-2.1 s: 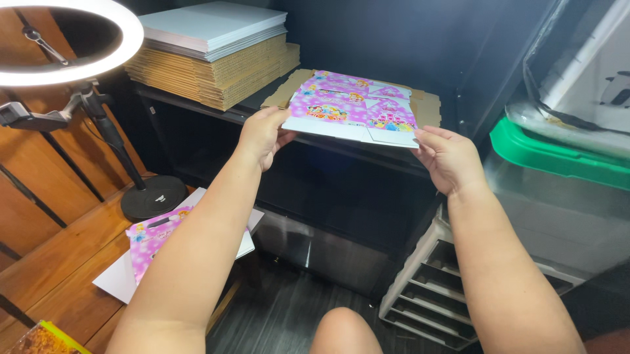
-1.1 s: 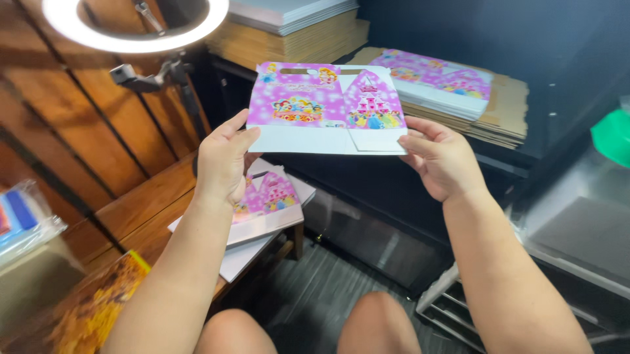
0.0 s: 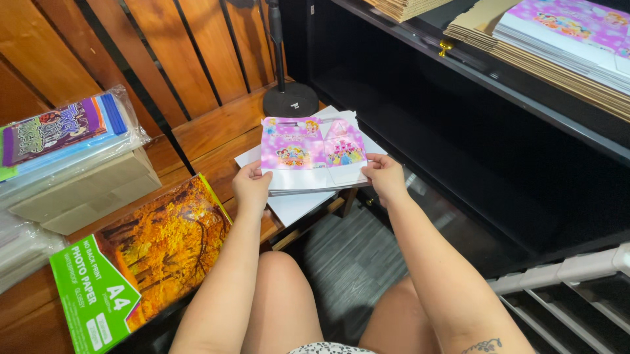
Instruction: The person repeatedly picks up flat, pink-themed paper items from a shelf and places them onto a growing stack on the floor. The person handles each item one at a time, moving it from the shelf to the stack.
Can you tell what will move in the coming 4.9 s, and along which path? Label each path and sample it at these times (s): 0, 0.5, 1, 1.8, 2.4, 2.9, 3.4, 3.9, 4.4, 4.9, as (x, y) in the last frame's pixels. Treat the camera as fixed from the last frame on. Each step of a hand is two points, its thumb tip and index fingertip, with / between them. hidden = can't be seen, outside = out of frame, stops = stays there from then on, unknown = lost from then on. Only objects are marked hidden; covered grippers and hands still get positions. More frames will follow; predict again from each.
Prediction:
flat pink princess gift box: (314, 152) (315, 155) (317, 155) (316, 156) (314, 154) (316, 152) (315, 155) (354, 151) stops
left hand: (272, 174)/(261, 164) (274, 179)/(262, 169) (276, 180)/(265, 169) (259, 168)/(257, 168) (288, 178)/(284, 173) (286, 179)/(284, 174) (286, 180)/(283, 174) (284, 172)/(277, 161) (402, 72)/(405, 65) (506, 45)/(488, 14)
right hand: (361, 168)/(366, 156) (363, 171)/(367, 162) (365, 172)/(370, 162) (369, 165)/(374, 162) (342, 177)/(345, 168) (329, 182)/(344, 170) (329, 182)/(344, 171) (342, 171)/(350, 162) (607, 99)/outside outside

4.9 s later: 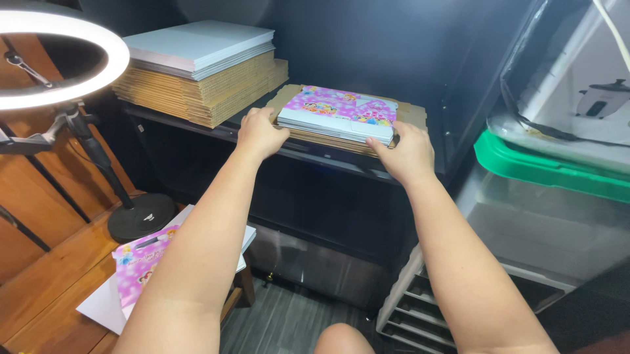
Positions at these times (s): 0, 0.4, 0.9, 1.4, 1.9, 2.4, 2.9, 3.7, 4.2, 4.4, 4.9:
flat pink princess gift box: (341, 111) (340, 112) (340, 111) (339, 117) (341, 127) (339, 130) (305, 134) (151, 186) (140, 233) (156, 243) (170, 258)
left hand: (289, 129)/(272, 112) (296, 128)/(280, 113) (293, 130)/(279, 112) (274, 123)/(277, 125) (283, 139)/(274, 126) (279, 143)/(272, 125) (239, 159)/(233, 138) (74, 234)/(64, 209) (101, 281)/(81, 265) (123, 287)/(104, 274) (140, 301)/(124, 290)
right hand: (369, 140)/(395, 125) (372, 136)/(392, 126) (376, 134)/(394, 125) (393, 133)/(400, 128) (393, 144)/(403, 138) (394, 153)/(401, 145) (370, 160)/(376, 147) (240, 192)/(244, 171) (221, 227)/(223, 211) (229, 236)/(231, 223) (239, 248)/(239, 236)

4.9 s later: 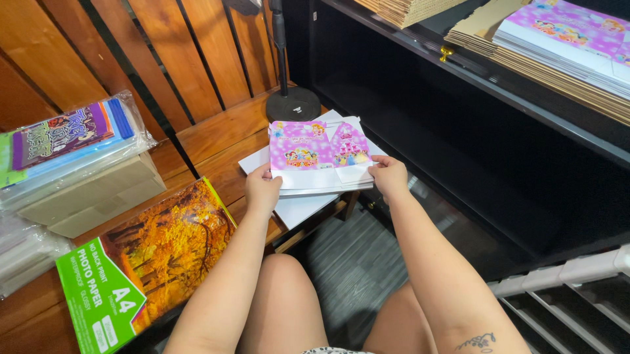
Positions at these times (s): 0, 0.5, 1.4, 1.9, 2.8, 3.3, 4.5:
flat pink princess gift box: (320, 154) (320, 157) (321, 156) (326, 154) (343, 158) stops
flat pink princess gift box: (576, 34) (576, 34) (576, 34) (576, 34) (576, 34) (576, 34) (611, 34)
left hand: (281, 180)/(271, 165) (280, 184)/(268, 171) (281, 177)/(269, 162) (283, 182)/(278, 165) (284, 180)/(270, 165) (368, 122)/(366, 100) (513, 26)/(501, 29)
right hand: (370, 169)/(373, 158) (366, 173)/(370, 164) (345, 177)/(350, 167) (344, 181)/(349, 169) (352, 178)/(356, 166) (554, 98)/(563, 86) outside

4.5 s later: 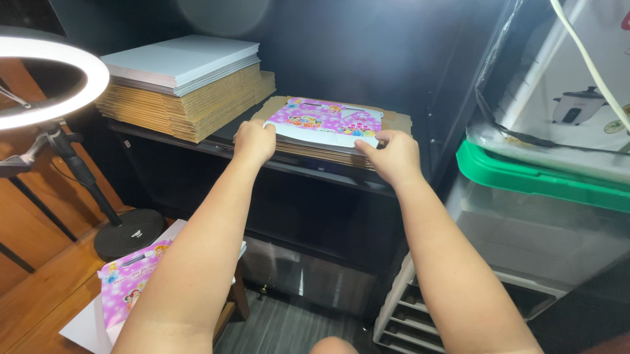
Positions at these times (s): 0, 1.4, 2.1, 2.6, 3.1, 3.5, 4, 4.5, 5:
flat pink princess gift box: (326, 120) (320, 143) (233, 177) (121, 235) (121, 263) (147, 278) (146, 284) (141, 288) (129, 290)
left hand: (268, 128)/(267, 128) (267, 148)/(257, 139) (172, 201)/(161, 185) (78, 268)/(61, 255) (90, 298)/(73, 288) (120, 312)/(105, 305) (124, 321)/(108, 313) (123, 323)/(103, 315) (162, 306)/(152, 293)
right hand: (357, 142)/(377, 136) (376, 161)/(382, 153) (309, 189)/(316, 173) (224, 223)/(231, 204) (210, 247)/(215, 233) (225, 258)/(228, 246) (226, 267)/(230, 255) (226, 265)/(232, 252) (194, 287)/(197, 277)

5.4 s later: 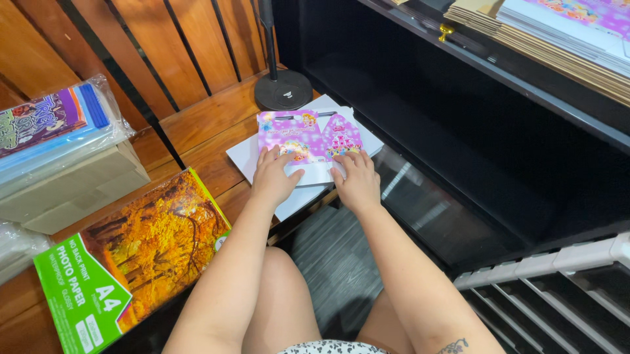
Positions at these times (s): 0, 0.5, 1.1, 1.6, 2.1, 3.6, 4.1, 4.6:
flat pink princess gift box: (574, 16) (574, 16) (574, 16) (574, 16) (577, 21) (567, 42) (565, 40) (494, 30)
left hand: (302, 171)/(294, 156) (304, 171)/(298, 156) (340, 148)/(327, 133) (503, 9)/(496, 0) (541, 27)/(512, 3) (511, 25)/(480, 14) (509, 35)/(491, 15) (422, 43)/(407, 19)
right hand: (332, 169)/(335, 160) (337, 171)/(337, 158) (410, 156)/(413, 150) outside outside outside outside (613, 90)/outside

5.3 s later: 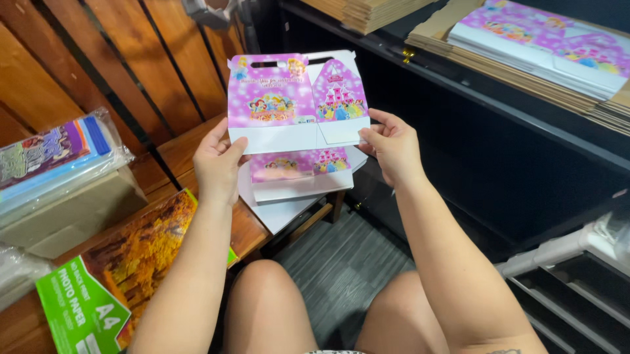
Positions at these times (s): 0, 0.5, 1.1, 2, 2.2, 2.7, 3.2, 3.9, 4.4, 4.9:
flat pink princess gift box: (297, 103) (298, 149) (301, 159) stops
left hand: (246, 139)/(227, 120) (262, 174)/(247, 160) (269, 186)/(255, 174) (284, 172)/(278, 162) (286, 176)/(284, 170) (280, 178)/(281, 171) stops
right hand: (360, 131)/(370, 112) (351, 164)/(355, 151) (349, 174)/(352, 163) (323, 169)/(329, 156) (316, 176)/(321, 166) (305, 187)/(318, 166) (304, 193)/(318, 168) stops

